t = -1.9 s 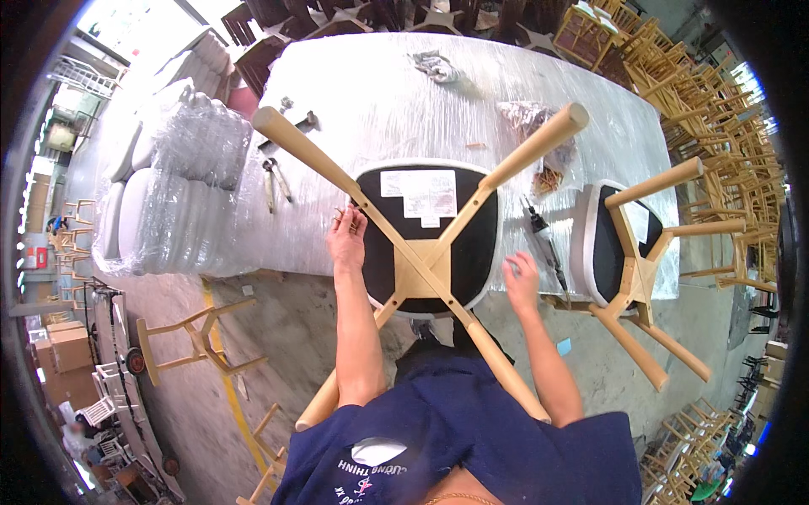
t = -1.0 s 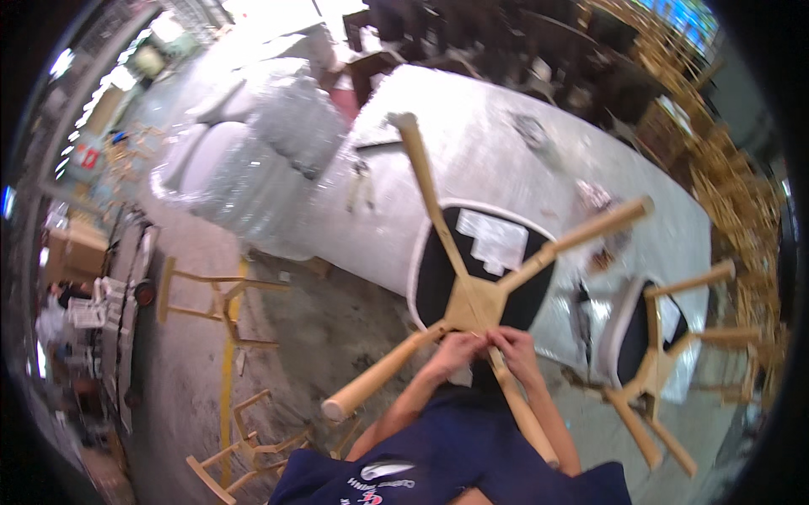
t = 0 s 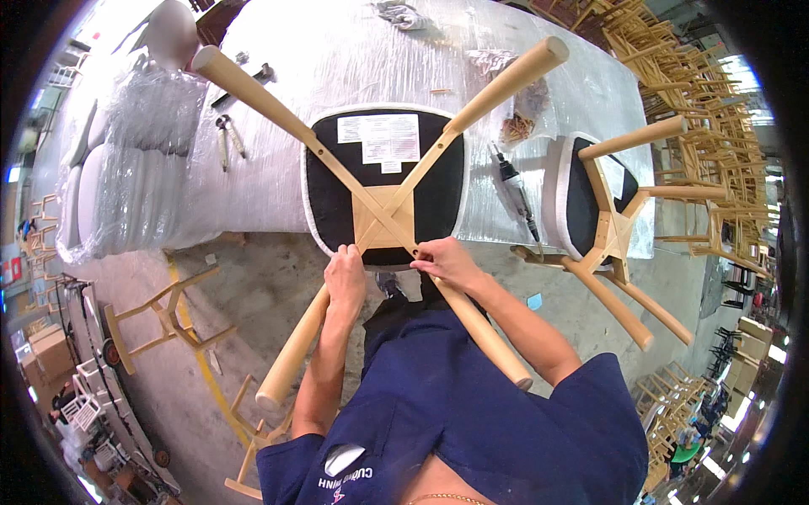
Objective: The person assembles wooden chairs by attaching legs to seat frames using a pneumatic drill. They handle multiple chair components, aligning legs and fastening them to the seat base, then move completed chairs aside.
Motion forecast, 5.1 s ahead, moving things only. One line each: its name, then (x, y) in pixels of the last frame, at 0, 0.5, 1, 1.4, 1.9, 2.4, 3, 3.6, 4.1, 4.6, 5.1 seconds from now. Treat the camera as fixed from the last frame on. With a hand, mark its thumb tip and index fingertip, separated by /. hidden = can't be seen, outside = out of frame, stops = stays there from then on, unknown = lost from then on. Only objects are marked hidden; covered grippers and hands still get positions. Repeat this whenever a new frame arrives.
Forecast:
wooden chair with padded seat: (383, 216) (382, 218) (384, 218) (382, 218) (381, 216) (380, 213) (387, 213) (418, 211) stops
wooden chair with padded seat: (612, 234) (612, 234) (612, 234) (612, 234) (612, 234) (612, 234) (612, 234) (612, 234) (611, 241) (598, 239) (592, 232)
left hand: (354, 255)/(353, 255) (364, 264)/(340, 236) (387, 325)/(389, 302) (326, 274)/(309, 242) (320, 255)/(324, 223) (339, 268)/(327, 219) (351, 264)/(327, 220) (545, 246)/(534, 238) (582, 272)/(569, 276) (566, 280)/(562, 285) (567, 269)/(562, 228)
right hand: (411, 266)/(420, 259) (398, 268)/(419, 254) (410, 244)/(428, 242) (408, 248)/(429, 252) (435, 264)/(450, 235) (437, 263)/(444, 232) (417, 269)/(443, 231) (591, 296)/(585, 295) (621, 273)/(608, 274) (608, 278)/(596, 278) (601, 279)/(618, 253)

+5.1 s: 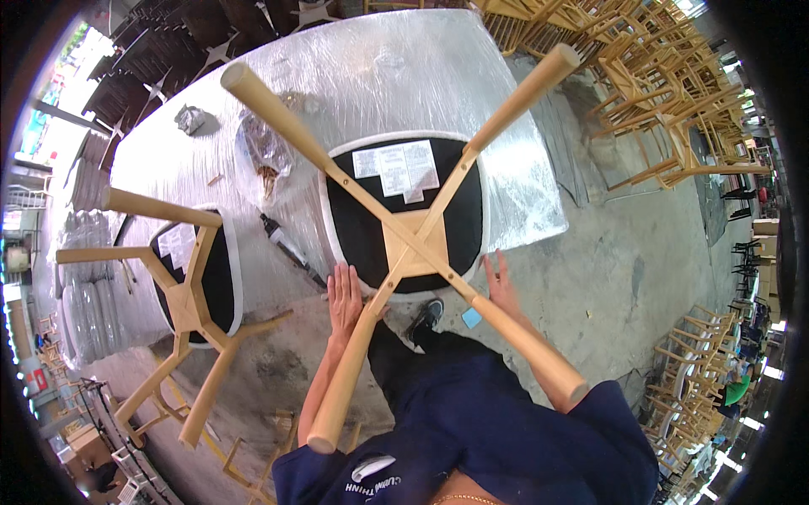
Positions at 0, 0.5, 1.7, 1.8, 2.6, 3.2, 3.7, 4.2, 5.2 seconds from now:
wooden chair with padded seat: (415, 244) (415, 241) (409, 240) (409, 240) (413, 228) (411, 226) (416, 235) (422, 234) (421, 240)
left hand: (391, 302)/(351, 260) (393, 304)/(353, 262) (385, 307)/(364, 268) (386, 307)/(364, 267) (380, 297)/(357, 271) (436, 263)/(434, 259) (444, 280)/(442, 279) (379, 316)/(372, 299) (421, 272)/(417, 210)
right hand: (474, 292)/(487, 250) (461, 297)/(474, 248) (464, 288)/(480, 249) (466, 288)/(484, 253) (511, 252)/(499, 257) (553, 265)/(538, 256) (543, 276)/(537, 270) (484, 264)/(484, 232) (542, 305)/(534, 304)

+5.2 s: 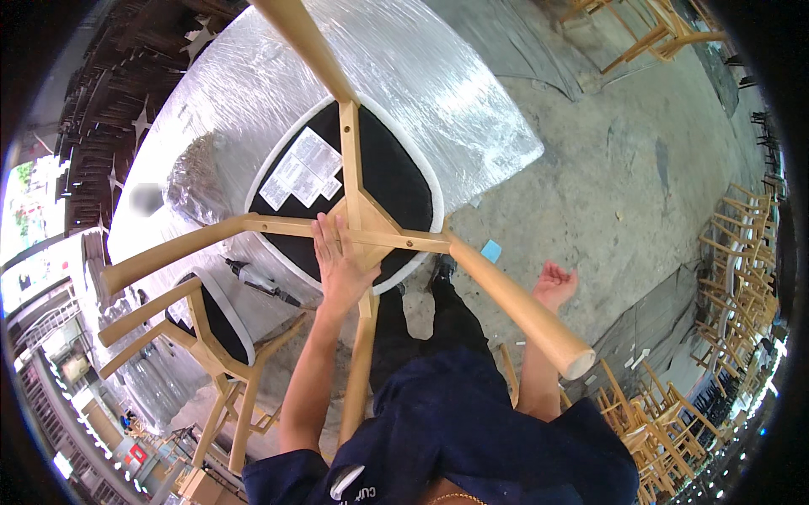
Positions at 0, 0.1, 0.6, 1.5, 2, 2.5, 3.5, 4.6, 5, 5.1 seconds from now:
silver pneumatic drill: (258, 279) (258, 279) (258, 279) (293, 334) (238, 352) (209, 321) (190, 278) (191, 276) (189, 279) (182, 298)
left hand: (378, 262)/(341, 207) (375, 260)/(345, 205) (278, 272)/(268, 281) (269, 403)/(279, 407) (246, 375)/(248, 371) (227, 359)/(224, 357) (207, 302)/(205, 300) (206, 303)/(203, 299) (185, 318)/(177, 324) (189, 319)/(182, 324)
right hand: (539, 251)/(528, 252) (508, 222)/(496, 233) (475, 278)/(471, 288) (263, 347)/(252, 332) (215, 383)/(206, 365) (184, 348)/(176, 332) (170, 312)/(165, 298) (171, 310)/(167, 297) (168, 314)/(156, 287) (162, 329)/(149, 305)

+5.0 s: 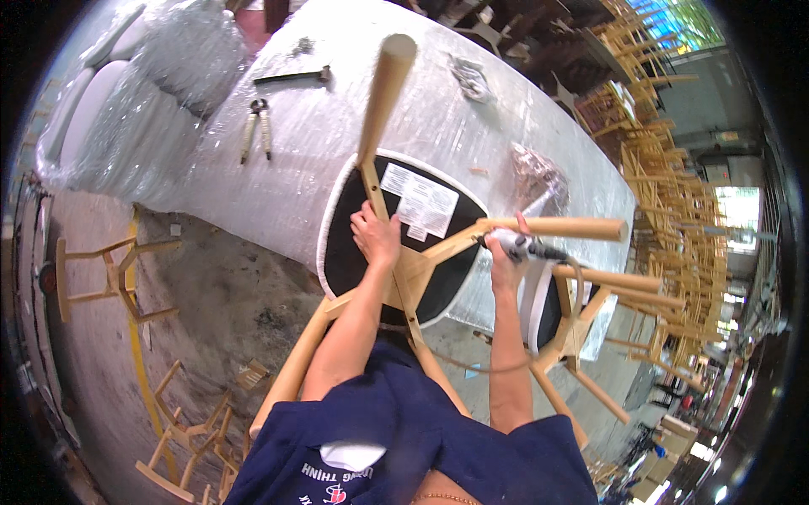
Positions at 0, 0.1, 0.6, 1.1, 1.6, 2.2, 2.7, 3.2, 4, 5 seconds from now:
silver pneumatic drill: (514, 245) (501, 246) (436, 189) (395, 174) (401, 161) (415, 301) (401, 308) (386, 328) (473, 337) (433, 357)
left hand: (391, 213)/(360, 196) (384, 216)/(358, 201) (390, 216)/(367, 203) (391, 215)/(366, 201) (396, 209)/(368, 197) (344, 306)/(355, 302) (345, 301)/(352, 295) (343, 302)/(354, 295) (339, 301)/(350, 298) (383, 313)/(386, 308)
right hand: (486, 235)/(512, 211) (473, 233)/(497, 205) (395, 186)/(412, 159) (371, 188)/(374, 167) (376, 179)/(381, 155) (384, 312)/(392, 273) (371, 317)/(374, 282) (363, 329)/(354, 306) (443, 336)/(459, 307) (410, 348)/(412, 330)

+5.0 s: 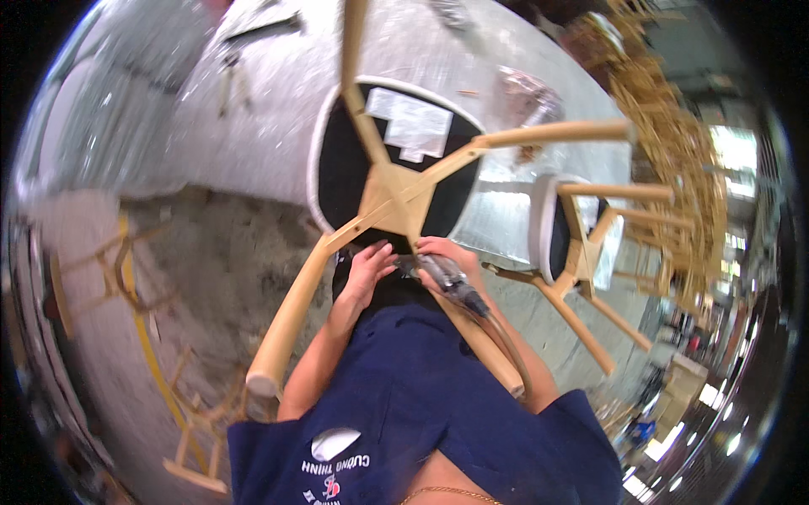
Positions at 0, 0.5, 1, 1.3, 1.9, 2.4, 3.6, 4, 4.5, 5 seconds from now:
silver pneumatic drill: (446, 278) (471, 300) (643, 369) (607, 305) (594, 301) (588, 301) (611, 309) (608, 298) (613, 302) (612, 304)
left hand: (387, 241)/(389, 238) (388, 227)/(406, 228) (498, 283)/(492, 284) (560, 276)/(551, 256) (550, 291)/(552, 266) (544, 287)/(549, 265) (552, 291)/(547, 269) (550, 291)/(547, 269) (559, 229)/(561, 222) (548, 193)/(554, 182)
right hand: (420, 272)/(420, 250) (459, 307)/(467, 262) (638, 349)/(652, 339) (600, 294)/(609, 284) (586, 288)/(596, 280) (582, 287)/(590, 281) (609, 293)/(612, 296) (603, 285)/(610, 283) stops

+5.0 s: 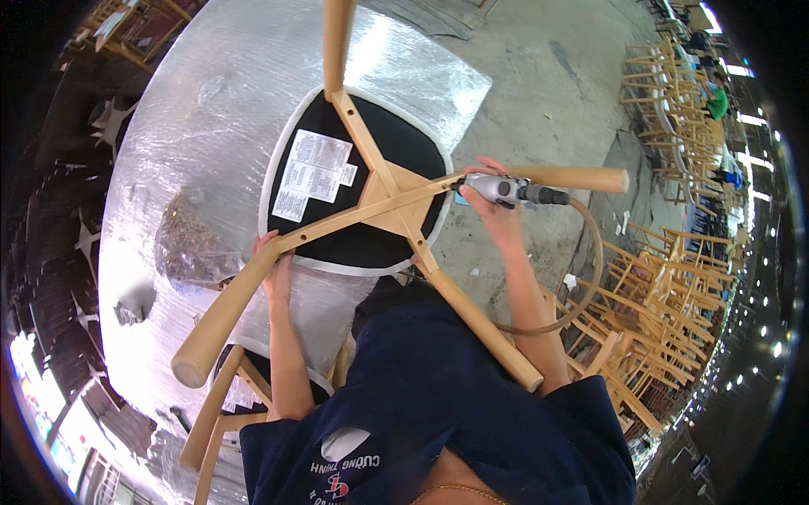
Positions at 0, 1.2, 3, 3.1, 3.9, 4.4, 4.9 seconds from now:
silver pneumatic drill: (498, 191) (477, 266) (484, 294) (471, 286) (479, 333) (491, 288) (521, 243)
left hand: (291, 243)/(276, 229) (404, 254)/(393, 234) (485, 306)/(496, 274) (471, 316)/(484, 265) (310, 110)/(288, 114) (284, 266)/(261, 257) (282, 248)/(278, 231)
right hand: (462, 188)/(477, 159) (445, 268)/(453, 236) (448, 288)/(445, 249) (447, 293)/(446, 252) (459, 343)/(450, 307) (462, 294)/(472, 250) (519, 235)/(517, 214)

